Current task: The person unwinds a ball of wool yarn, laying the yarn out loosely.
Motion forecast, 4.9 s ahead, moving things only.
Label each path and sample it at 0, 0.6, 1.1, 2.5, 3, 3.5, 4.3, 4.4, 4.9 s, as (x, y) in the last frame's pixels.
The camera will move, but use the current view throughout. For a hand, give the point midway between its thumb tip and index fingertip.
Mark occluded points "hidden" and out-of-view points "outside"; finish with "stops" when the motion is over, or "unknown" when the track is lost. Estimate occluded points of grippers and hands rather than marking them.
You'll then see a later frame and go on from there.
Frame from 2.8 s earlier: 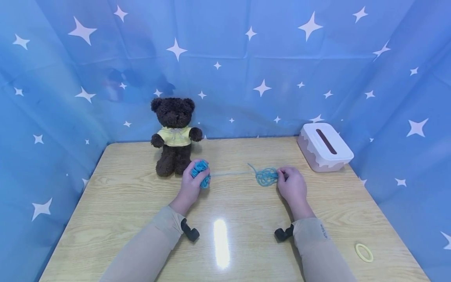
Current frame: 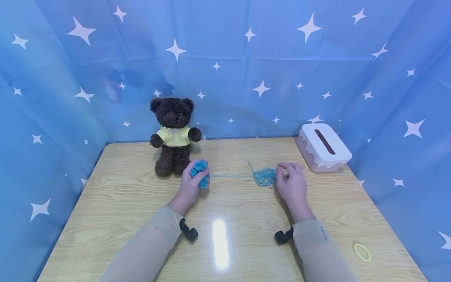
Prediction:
right hand: (283, 168) (225, 178) (238, 175) (272, 167) (225, 178) (241, 174) (290, 170) (288, 172) (260, 170)

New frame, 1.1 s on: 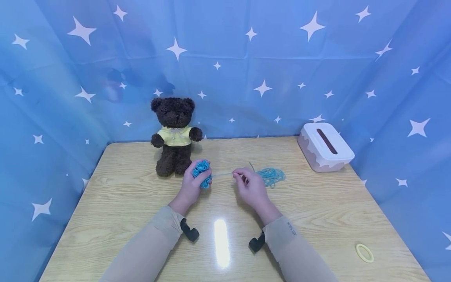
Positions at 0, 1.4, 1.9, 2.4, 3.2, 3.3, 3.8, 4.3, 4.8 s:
right hand: (239, 175) (273, 167) (226, 178) (242, 174) (292, 170) (290, 172) (262, 170) (225, 180) (249, 173)

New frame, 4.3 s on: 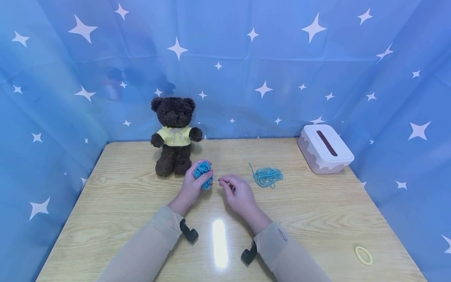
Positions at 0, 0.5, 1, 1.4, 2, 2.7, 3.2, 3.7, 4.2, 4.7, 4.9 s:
right hand: (225, 181) (249, 174) (287, 171) (293, 175) (258, 171) (231, 179) (263, 167) (292, 166) (293, 172) (245, 173) (228, 176)

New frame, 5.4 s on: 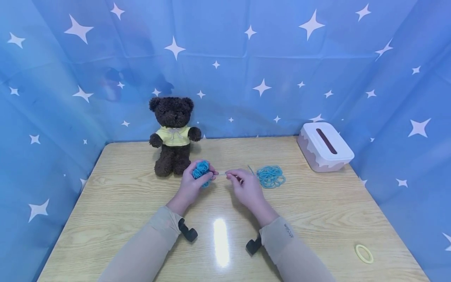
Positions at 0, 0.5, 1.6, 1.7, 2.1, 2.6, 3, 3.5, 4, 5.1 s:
left hand: (217, 169) (208, 164) (209, 165) (211, 165) stops
right hand: (233, 175) (272, 168) (260, 174) (246, 175) (220, 181) (251, 172) (286, 169) (287, 176) (240, 176) (279, 168)

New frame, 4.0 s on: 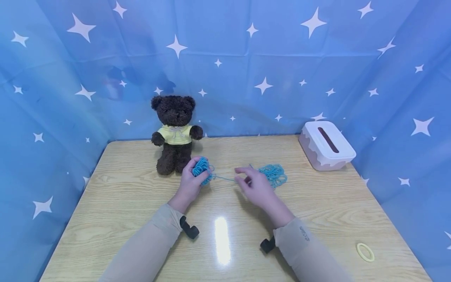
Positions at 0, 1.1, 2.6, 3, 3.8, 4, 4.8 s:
right hand: (241, 174) (281, 167) (265, 169) (231, 169) (258, 162) (270, 161) (288, 170)

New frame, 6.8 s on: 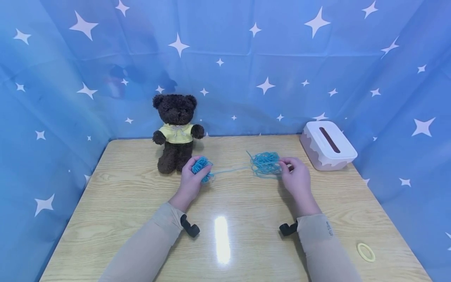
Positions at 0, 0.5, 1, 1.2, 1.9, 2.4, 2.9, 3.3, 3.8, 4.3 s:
right hand: (286, 162) (289, 172) (266, 166) (240, 172) (239, 170) (276, 163) (291, 171) (287, 167) (229, 175) (237, 172)

